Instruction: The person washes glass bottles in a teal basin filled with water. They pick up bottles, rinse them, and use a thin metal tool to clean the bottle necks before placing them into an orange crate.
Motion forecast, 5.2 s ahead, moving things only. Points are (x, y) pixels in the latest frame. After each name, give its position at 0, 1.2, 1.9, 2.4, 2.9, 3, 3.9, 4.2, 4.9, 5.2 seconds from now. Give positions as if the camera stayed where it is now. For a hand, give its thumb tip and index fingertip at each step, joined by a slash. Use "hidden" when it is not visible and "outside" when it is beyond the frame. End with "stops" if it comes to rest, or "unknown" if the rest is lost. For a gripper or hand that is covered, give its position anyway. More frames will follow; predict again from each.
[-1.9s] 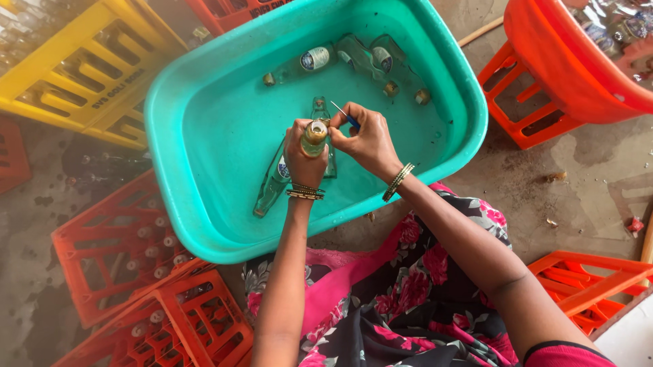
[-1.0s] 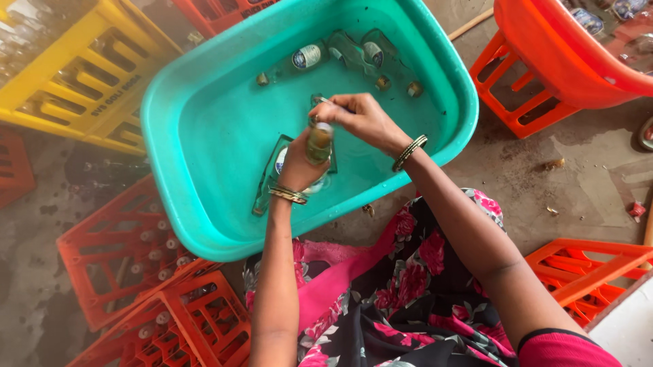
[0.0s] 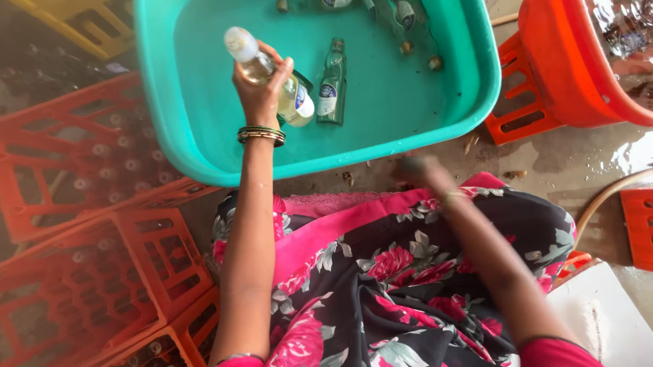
clear glass soda bottle with white top and blue label: (272, 80) (347, 72) (406, 61) (432, 53) (457, 56) (461, 55) (486, 47) (491, 43) (493, 45) (497, 43)
left hand: (291, 62)/(270, 50) (324, 35)/(341, 34) (366, 53)/(369, 60) (403, 54)/(391, 45) (451, 47)/(424, 32) (459, 49)/(430, 35) (482, 46)/(451, 24) (489, 42)/(459, 15) (492, 46)/(466, 19) (497, 44)/(472, 15)
right hand: (400, 178)/(405, 176) (349, 117)/(355, 83) (459, 43)/(448, 18) (508, 34)/(486, 42) (524, 47)/(507, 46) (526, 49)/(510, 45) (549, 61)/(575, 42) (552, 63)/(576, 42) (546, 60)/(571, 38) (545, 59)/(568, 38)

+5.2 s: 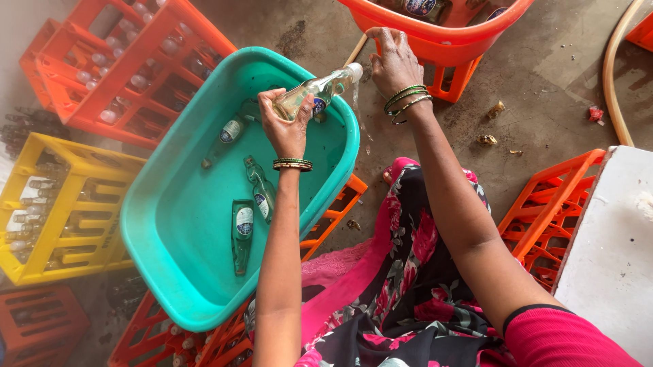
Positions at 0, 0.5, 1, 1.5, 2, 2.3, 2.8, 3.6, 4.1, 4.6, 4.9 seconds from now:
left hand: (313, 96)/(285, 93) (314, 94)/(283, 91) (315, 91)/(285, 87) (316, 90)/(285, 86) (317, 88)/(285, 84) (319, 89)/(286, 83) (320, 88)/(288, 81) (319, 87)/(287, 79) (321, 87)/(289, 79) stops

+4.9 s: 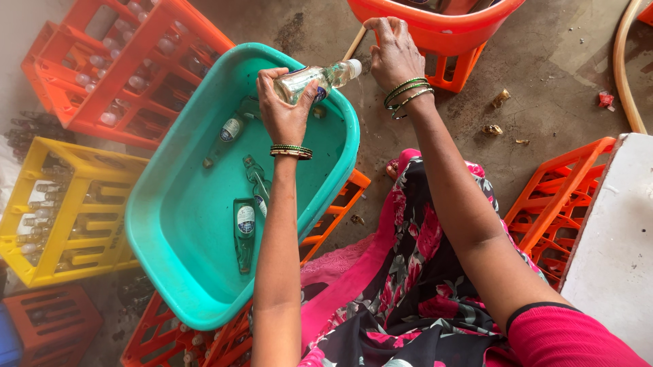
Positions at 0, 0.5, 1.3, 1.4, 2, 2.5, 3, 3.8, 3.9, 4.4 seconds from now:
clear glass soda bottle with white top and blue label: (315, 81) (316, 81) (305, 92) (297, 90) (328, 99) (331, 95) (329, 89) (326, 88) stops
left hand: (319, 80)/(286, 73) (320, 80)/(287, 72) (285, 101)/(270, 98) (273, 113)/(271, 111) (311, 110)/(294, 103) (323, 110)/(301, 98) (322, 102)/(298, 90) (319, 99)/(294, 85) (319, 99)/(293, 84) (311, 96)/(287, 83)
right hand: (374, 50)/(370, 25) (372, 51)/(369, 25) (373, 51)/(371, 26) (373, 52)/(370, 25) (372, 52)/(373, 50) (381, 53)/(375, 52) (381, 53)/(375, 52) (378, 54)/(372, 54) (378, 54)/(371, 55) (375, 57)/(370, 59)

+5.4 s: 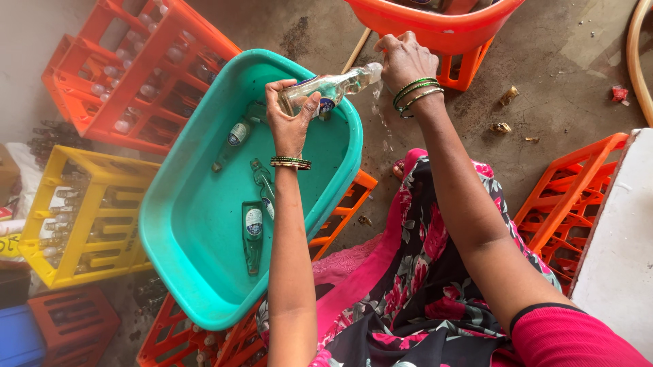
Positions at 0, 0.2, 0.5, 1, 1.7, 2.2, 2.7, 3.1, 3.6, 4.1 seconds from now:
clear glass soda bottle with white top and blue label: (328, 90) (328, 89) (326, 89) (324, 87) (327, 84) (327, 82) (329, 80) (325, 81) (228, 214) (235, 219)
left hand: (320, 96)/(294, 84) (320, 95)/(294, 83) (319, 94)/(293, 82) (318, 92)/(291, 79) (322, 88)/(294, 74) (324, 85)/(296, 71) (327, 82)/(299, 66) (321, 84)/(293, 65) (230, 233)/(207, 214) (240, 240)/(221, 231)
right hand: (387, 54)/(381, 48) (386, 54)/(380, 48) (385, 56)/(378, 49) (380, 57)/(377, 48) (383, 57)/(378, 48) (380, 57)/(379, 47) (380, 58)/(378, 47) (365, 60)/(370, 57) (250, 190)/(234, 182) (241, 206)/(226, 200)

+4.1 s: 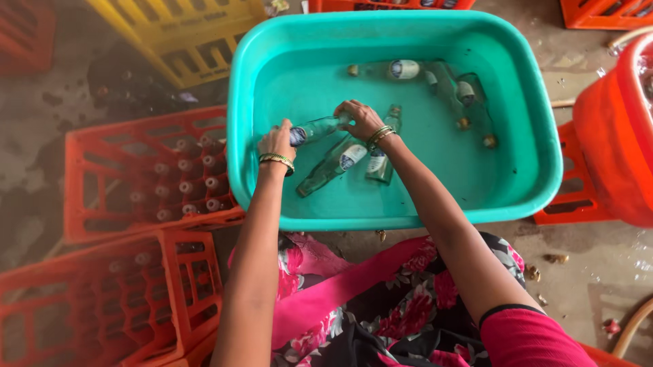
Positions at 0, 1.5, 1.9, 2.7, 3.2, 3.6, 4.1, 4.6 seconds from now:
clear glass soda bottle with white top and blue label: (314, 131) (322, 132) (324, 132) (324, 135) (324, 135) (335, 100) (387, 93) (390, 120)
left hand: (294, 148)/(289, 124) (298, 151)/(290, 137) (297, 153)/(291, 139) (296, 153)/(291, 141) (296, 152)/(292, 141) (318, 132)/(308, 105) (319, 118)/(325, 98) (334, 116)/(336, 124)
right hand: (335, 127)/(331, 109) (346, 124)/(345, 104) (347, 124)/(343, 104) (347, 124)/(344, 105) (345, 125)/(340, 103) (360, 78)/(355, 65) (455, 52)/(452, 45) (447, 111)/(438, 108)

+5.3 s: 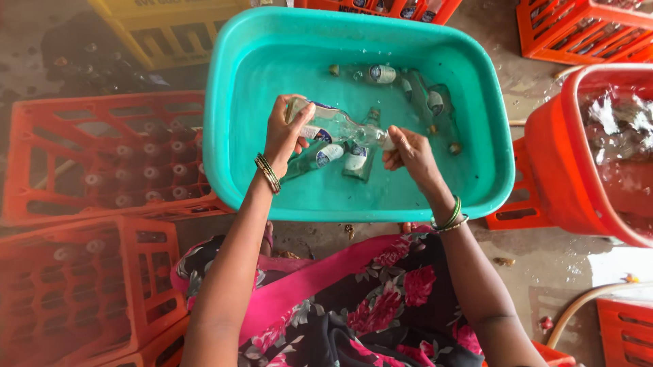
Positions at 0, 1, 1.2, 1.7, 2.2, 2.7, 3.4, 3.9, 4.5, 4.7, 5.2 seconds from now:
clear glass soda bottle with white top and blue label: (337, 124) (330, 114) (329, 114) (332, 117) (332, 117) (325, 106) (321, 118) (345, 113) (353, 115) (355, 134) (353, 108)
left hand: (310, 104)/(304, 104) (317, 98)/(303, 74) (316, 98)/(303, 73) (316, 99)/(303, 73) (320, 105)/(306, 72) (333, 102)/(327, 94) (303, 100)/(303, 101) (345, 112)/(331, 84) (332, 106)/(337, 102) (328, 114)/(339, 123) (334, 100)/(321, 95)
right hand: (396, 130)/(388, 145) (380, 137)/(373, 132) (379, 137)/(373, 132) (379, 138)/(370, 134) (379, 138)/(368, 139) (388, 127)/(382, 139) (365, 128)/(362, 113) (379, 151)/(382, 134) (397, 141)/(399, 128) (401, 136)/(401, 131) (394, 145)/(400, 126)

